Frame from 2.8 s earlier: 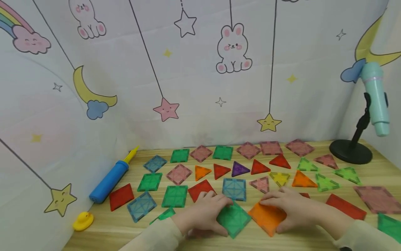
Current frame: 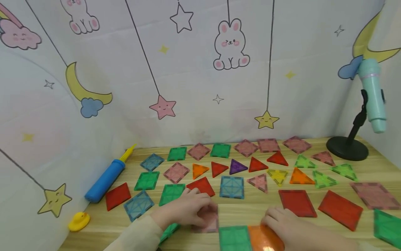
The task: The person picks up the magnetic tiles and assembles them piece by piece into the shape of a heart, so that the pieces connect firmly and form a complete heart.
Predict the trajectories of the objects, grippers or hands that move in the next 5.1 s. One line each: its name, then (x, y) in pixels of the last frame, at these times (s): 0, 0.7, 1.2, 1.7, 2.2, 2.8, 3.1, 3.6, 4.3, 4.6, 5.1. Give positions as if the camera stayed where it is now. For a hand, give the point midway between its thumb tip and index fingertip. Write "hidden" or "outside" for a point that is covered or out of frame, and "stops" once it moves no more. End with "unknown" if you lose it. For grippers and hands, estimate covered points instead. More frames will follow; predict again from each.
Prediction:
green square magnetic tile: (235, 238) (228, 242) (222, 243) stops
orange square magnetic tile: (266, 238) (260, 241) (253, 244) stops
pink square magnetic tile: (206, 219) (224, 218) (224, 219) (221, 220) (220, 220) (219, 220) (221, 220) stops
blue square magnetic tile: (232, 187) (232, 187) (232, 187) (232, 187) (250, 203) (251, 213) (248, 219) stops
red square magnetic tile: (298, 203) (298, 203) (298, 203) (298, 203) (298, 203) (298, 203) (298, 203) (298, 203) (289, 208) (271, 205) (249, 198)
left hand: (209, 215) (225, 214) (227, 217) (223, 217) (222, 219) (217, 224) (218, 223) (209, 205) (212, 217) (212, 217) (204, 203)
right hand: (260, 237) (254, 241) (246, 227) (235, 194) (251, 212) (245, 213) (244, 219) (255, 211) (279, 208) (263, 202) (243, 190)

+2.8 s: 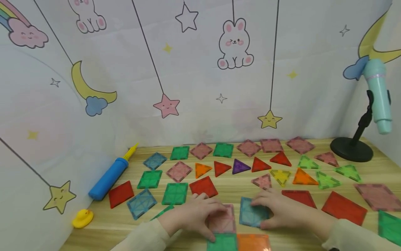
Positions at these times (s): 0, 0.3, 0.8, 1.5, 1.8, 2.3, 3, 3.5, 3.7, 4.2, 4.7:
red square magnetic tile: (300, 199) (300, 199) (300, 199) (293, 207) (276, 204) (254, 197) stops
red square magnetic tile: (203, 188) (203, 188) (203, 188) (203, 188) (203, 188) (203, 188) (205, 189) (206, 189) (207, 190) (210, 189) (217, 194)
left hand: (219, 222) (221, 222) (211, 204) (215, 216) (215, 216) (207, 202) (203, 197) (205, 196) (205, 198) (206, 193) (212, 189)
right hand: (248, 213) (246, 219) (258, 211) (282, 208) (266, 202) (246, 190) stops

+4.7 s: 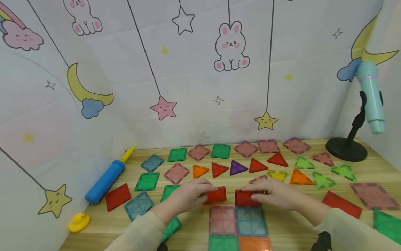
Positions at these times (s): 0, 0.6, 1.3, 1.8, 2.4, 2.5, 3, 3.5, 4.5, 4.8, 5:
red square magnetic tile: (215, 195) (223, 198) stops
green square magnetic tile: (169, 191) (169, 191) (178, 197) (190, 201) (191, 201) (191, 200) (198, 209) (205, 211) stops
green square magnetic tile: (172, 228) (172, 228) (172, 228) (172, 228) (172, 228) (172, 228) (172, 228) (172, 228) (173, 223) (187, 231) (194, 235)
left hand: (210, 191) (215, 190) (183, 195) (194, 200) (194, 198) (195, 197) (199, 200) (199, 201) (182, 214) (190, 218) (194, 218)

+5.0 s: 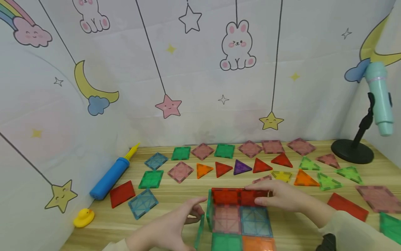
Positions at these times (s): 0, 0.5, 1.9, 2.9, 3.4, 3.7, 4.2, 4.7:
green square magnetic tile: (200, 233) (201, 233) (207, 238) stops
red square magnetic tile: (349, 207) (349, 207) (349, 207) (307, 210) (278, 206) (271, 210) stops
left hand: (199, 217) (201, 218) (214, 193) (214, 193) (214, 194) (214, 193) (187, 190) (158, 201)
right hand: (245, 193) (245, 192) (290, 190) (288, 207) (267, 198) (262, 201) (259, 200) (259, 200)

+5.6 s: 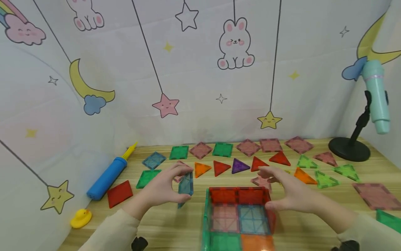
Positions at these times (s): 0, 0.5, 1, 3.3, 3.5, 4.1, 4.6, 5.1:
blue square magnetic tile: (185, 188) (230, 181) (250, 186) (278, 237) stops
pink square magnetic tile: (377, 196) (377, 196) (377, 196) (364, 188) (361, 193) (312, 206) (325, 214) (325, 214)
yellow triangle magnetic tile: (280, 175) (280, 175) (280, 175) (280, 175) (280, 175) (280, 175) (280, 175) (289, 173)
orange triangle magnetic tile: (304, 176) (304, 176) (304, 176) (304, 176) (304, 176) (304, 176) (293, 176) (302, 173)
light green triangle magnetic tile: (325, 180) (325, 180) (325, 180) (325, 180) (325, 180) (311, 187) (320, 192) (320, 192)
left hand: (190, 181) (227, 176) (232, 179) (217, 191) stops
right hand: (255, 184) (231, 174) (242, 182) (343, 188) (344, 193) (299, 209) (297, 180) (301, 180)

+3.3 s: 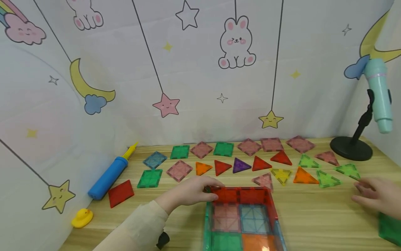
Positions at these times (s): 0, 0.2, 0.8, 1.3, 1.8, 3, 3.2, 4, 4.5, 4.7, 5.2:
pink square magnetic tile: (366, 188) (364, 193) (314, 206) (327, 214) stops
yellow triangle magnetic tile: (281, 175) (281, 175) (281, 175) (281, 175) (290, 172) (282, 177) stops
orange triangle magnetic tile: (305, 177) (305, 177) (305, 177) (295, 176) (304, 174) (301, 176) (299, 175) (299, 175) (298, 179) stops
light green triangle magnetic tile: (326, 180) (326, 180) (313, 187) (323, 193) stops
right hand: (345, 188) (346, 193) (300, 209) (298, 179) (302, 179) (299, 165) (297, 167) (293, 169) (294, 169) (294, 167) (299, 173)

